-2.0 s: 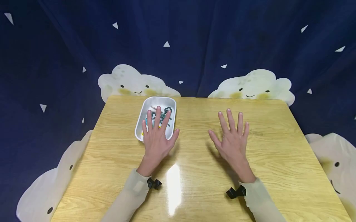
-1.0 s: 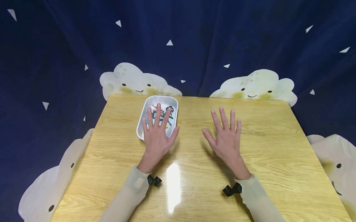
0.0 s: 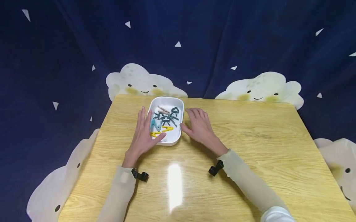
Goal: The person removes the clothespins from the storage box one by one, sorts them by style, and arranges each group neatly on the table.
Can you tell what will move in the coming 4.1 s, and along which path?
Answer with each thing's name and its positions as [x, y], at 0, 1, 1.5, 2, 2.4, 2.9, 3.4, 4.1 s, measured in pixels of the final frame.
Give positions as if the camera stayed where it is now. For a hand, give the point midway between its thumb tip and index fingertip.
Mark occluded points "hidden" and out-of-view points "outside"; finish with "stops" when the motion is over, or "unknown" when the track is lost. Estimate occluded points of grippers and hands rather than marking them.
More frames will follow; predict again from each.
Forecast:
dark green cloud-shaped clothespin: [166, 121] [166, 121] [166, 120] [165, 120] [165, 120] [166, 118] [167, 116] [173, 110]
right hand: [185, 117] [168, 120] [168, 120] [167, 120] [168, 121] [168, 118] [169, 116] [176, 111]

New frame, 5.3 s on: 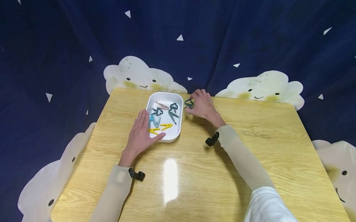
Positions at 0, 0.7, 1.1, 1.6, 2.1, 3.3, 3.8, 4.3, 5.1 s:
dark green cloud-shaped clothespin: [189, 104] [194, 109] [195, 109] [195, 109] [195, 109] hidden hidden hidden [196, 108]
right hand: [190, 104] [196, 109] [197, 110] [197, 109] [197, 109] [185, 104] [175, 105] [176, 108] [175, 109]

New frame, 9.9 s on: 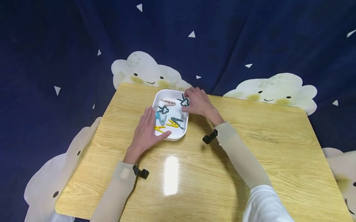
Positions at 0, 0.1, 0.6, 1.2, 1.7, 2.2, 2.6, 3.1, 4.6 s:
dark green cloud-shaped clothespin: [184, 101] [185, 101] [199, 101] [209, 104] [214, 107] [214, 108] [215, 108] [215, 109] hidden
right hand: [186, 103] [188, 103] [201, 103] [211, 107] [216, 110] [217, 111] [217, 111] [216, 111] [202, 110]

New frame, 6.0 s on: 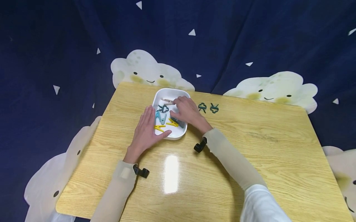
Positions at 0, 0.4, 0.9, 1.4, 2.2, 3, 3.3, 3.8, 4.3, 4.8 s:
right hand: [174, 108] [172, 109] [170, 113] [166, 111] [170, 108] [175, 107] [172, 108] [171, 108] [173, 111] [173, 111]

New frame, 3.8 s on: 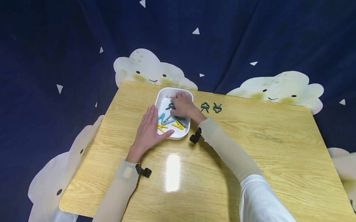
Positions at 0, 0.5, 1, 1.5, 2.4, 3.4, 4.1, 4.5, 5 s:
dark green cloud-shaped clothespin: [171, 107] [172, 106] [172, 106] [173, 105] [184, 100] [201, 100] [212, 102] [215, 103] [221, 105]
right hand: [174, 108] [175, 111] [175, 111] [176, 108] [187, 102] [204, 102] [215, 104] [218, 105] [224, 107]

